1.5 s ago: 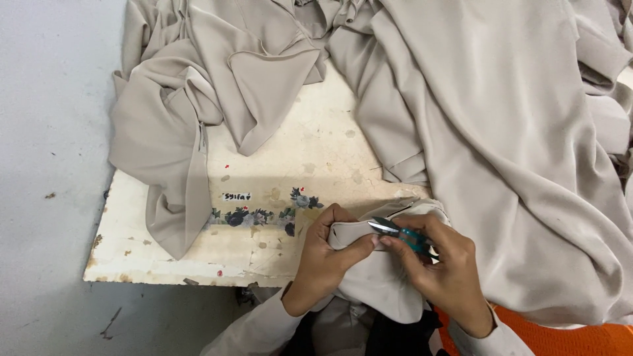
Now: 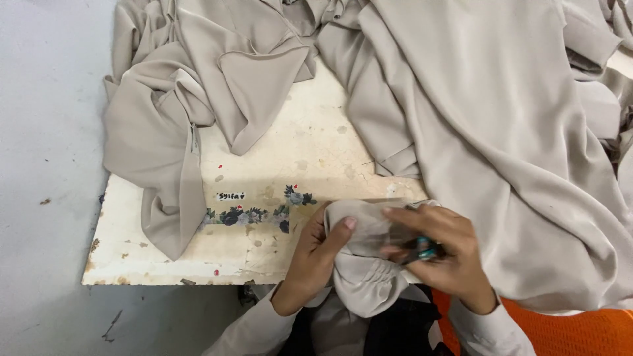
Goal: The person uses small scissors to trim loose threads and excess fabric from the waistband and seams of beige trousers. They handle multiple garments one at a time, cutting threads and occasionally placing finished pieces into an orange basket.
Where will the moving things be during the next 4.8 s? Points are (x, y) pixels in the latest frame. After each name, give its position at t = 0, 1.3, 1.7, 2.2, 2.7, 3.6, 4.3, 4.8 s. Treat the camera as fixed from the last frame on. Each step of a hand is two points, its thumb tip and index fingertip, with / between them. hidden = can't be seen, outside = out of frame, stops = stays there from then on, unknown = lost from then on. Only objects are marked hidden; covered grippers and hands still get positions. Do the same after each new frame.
teal-handled thread snips: (419, 246) (392, 230) (414, 210) (399, 170) (388, 266) (406, 229) (583, 196) (402, 243)
beige garment with gathered elastic: (364, 259) (367, 256) (370, 257) (365, 238) (342, 228) (340, 234) (310, 227) (313, 229)
left hand: (351, 219)/(360, 216) (341, 217)/(347, 198) (361, 254)/(337, 215) (355, 257)/(355, 223) (324, 223)/(308, 193) (363, 246)/(357, 241) (293, 225)/(255, 188) (306, 237)/(267, 194)
right hand: (383, 256)/(388, 215) (387, 228)/(394, 218) (424, 202)/(403, 195) (396, 165)/(385, 157) (388, 229)/(393, 244) (378, 222)/(380, 229) (579, 182)/(571, 187) (373, 232)/(364, 250)

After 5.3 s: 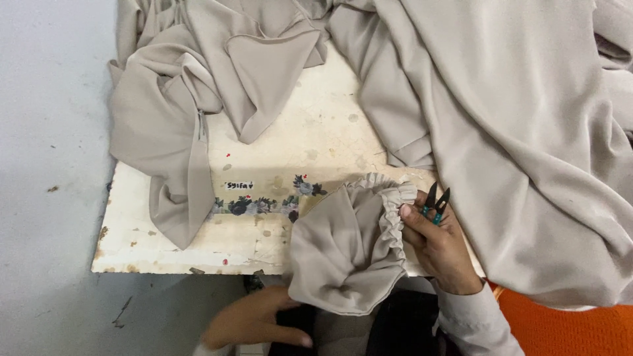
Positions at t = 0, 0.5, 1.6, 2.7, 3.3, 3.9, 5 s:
teal-handled thread snips: (433, 208) (429, 232) (485, 202) (433, 223) (531, 212) (417, 229) (455, 235)
beige garment with gathered elastic: (351, 247) (361, 253) (395, 255) (366, 258) (337, 257) (356, 272) (377, 276)
left hand: (310, 344)/(330, 300) (388, 255)/(370, 245) (210, 181)/(186, 181) (366, 225)/(361, 220) (324, 202)/(310, 188) (346, 210)/(370, 209) (391, 246)/(382, 233)
right hand: (400, 209)/(416, 212) (389, 229)/(404, 249) (450, 195)/(449, 194) (396, 215)/(399, 219) (526, 210)/(517, 185) (379, 224)/(375, 221) (445, 225)/(431, 220)

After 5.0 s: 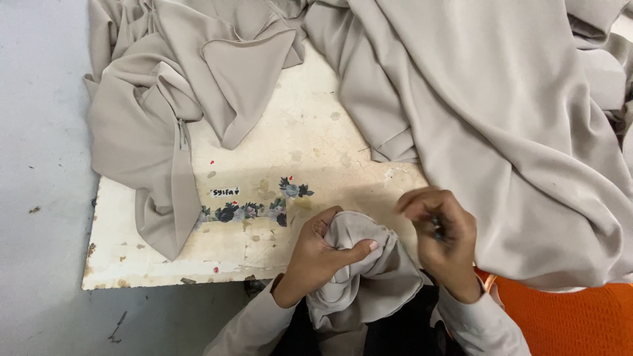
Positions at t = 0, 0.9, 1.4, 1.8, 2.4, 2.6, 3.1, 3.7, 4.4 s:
teal-handled thread snips: (437, 228) (401, 237) (403, 232) (429, 216) (398, 228) (392, 234) (390, 242) (388, 250) (399, 229)
left hand: (376, 244)/(367, 232) (362, 237)/(353, 233) (374, 248)/(367, 228) (359, 263)/(335, 265) (355, 238)/(350, 245) (357, 241)/(348, 251) (359, 242)/(334, 258) (365, 247)/(349, 256) (359, 245)/(339, 244)
right hand: (428, 219)/(412, 216) (380, 238)/(399, 223) (368, 242)/(376, 223) (411, 214)/(406, 209) (380, 231)/(393, 210) (373, 235)/(390, 222) (373, 239)/(388, 230) (368, 255)/(388, 236) (366, 240)/(367, 219)

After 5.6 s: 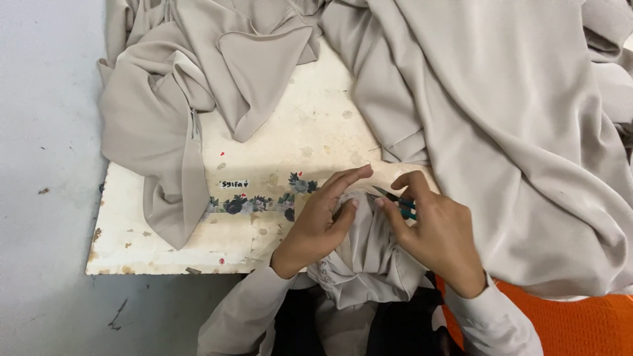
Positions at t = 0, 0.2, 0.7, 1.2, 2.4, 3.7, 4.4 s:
teal-handled thread snips: (402, 204) (393, 204) (396, 208) (409, 221) (433, 235) (499, 34) outside
beige garment with gathered elastic: (366, 255) (365, 256) (364, 257) (371, 263) (384, 266) (382, 224) (364, 130)
left hand: (359, 199)/(371, 168) (355, 204)/(373, 167) (360, 207)/(371, 164) (368, 236)/(355, 173) (385, 260)/(373, 225) (381, 172)/(380, 146) outside
right hand: (381, 201)/(400, 188) (378, 198)/(390, 189) (380, 202)/(390, 189) (372, 224)/(379, 219) (397, 232)/(404, 225) (457, 30)/(458, 33) outside

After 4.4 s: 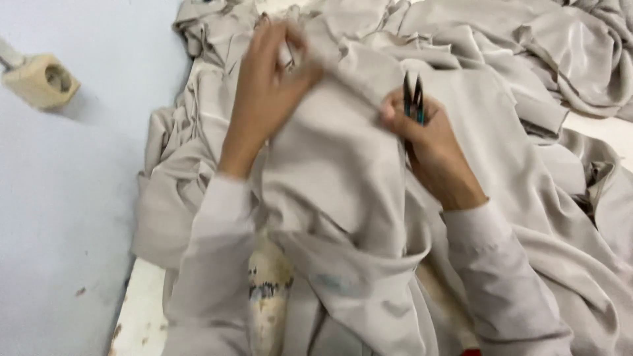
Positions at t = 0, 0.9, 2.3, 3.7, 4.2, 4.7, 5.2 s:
teal-handled thread snips: (414, 107) (395, 151) (366, 186) (405, 156) (413, 176) (390, 191) (366, 185)
left hand: (321, 57)/(307, 51) (349, 179)/(329, 179) (352, 192)/(335, 195) (332, 189)/(323, 181) (313, 165)/(313, 179) (310, 193)/(320, 210) (314, 205)/(326, 215)
right hand: (380, 115)/(389, 114) (370, 156)/(368, 142) (345, 184)/(360, 180) (374, 168)/(374, 159) (401, 177)/(394, 176) (381, 189)/(363, 186) (357, 186)/(365, 174)

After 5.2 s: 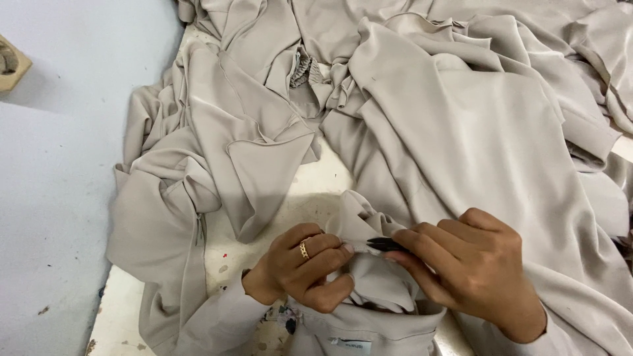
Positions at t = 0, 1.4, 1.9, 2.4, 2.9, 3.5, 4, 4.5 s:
teal-handled thread snips: (398, 247) (412, 237) (479, 271) (424, 258) (408, 272) (416, 285) (421, 279) (435, 284)
beige garment with gathered elastic: (374, 297) (376, 294) (369, 294) (373, 318) (363, 347) (363, 349) (362, 345) (360, 342)
left hand: (327, 263)/(342, 281) (344, 233)/(353, 237) (347, 228)/(344, 236) (362, 243)/(363, 235) (350, 274)/(356, 281) (350, 288)/(353, 287) (347, 282)/(351, 285) (345, 270)/(346, 278)
right hand: (386, 247)/(397, 232) (395, 236)/(408, 230) (439, 275)/(432, 270) (400, 239)/(397, 243) (381, 266)/(375, 256) (391, 285)/(395, 272) (393, 284)/(394, 270) (390, 288)/(407, 270)

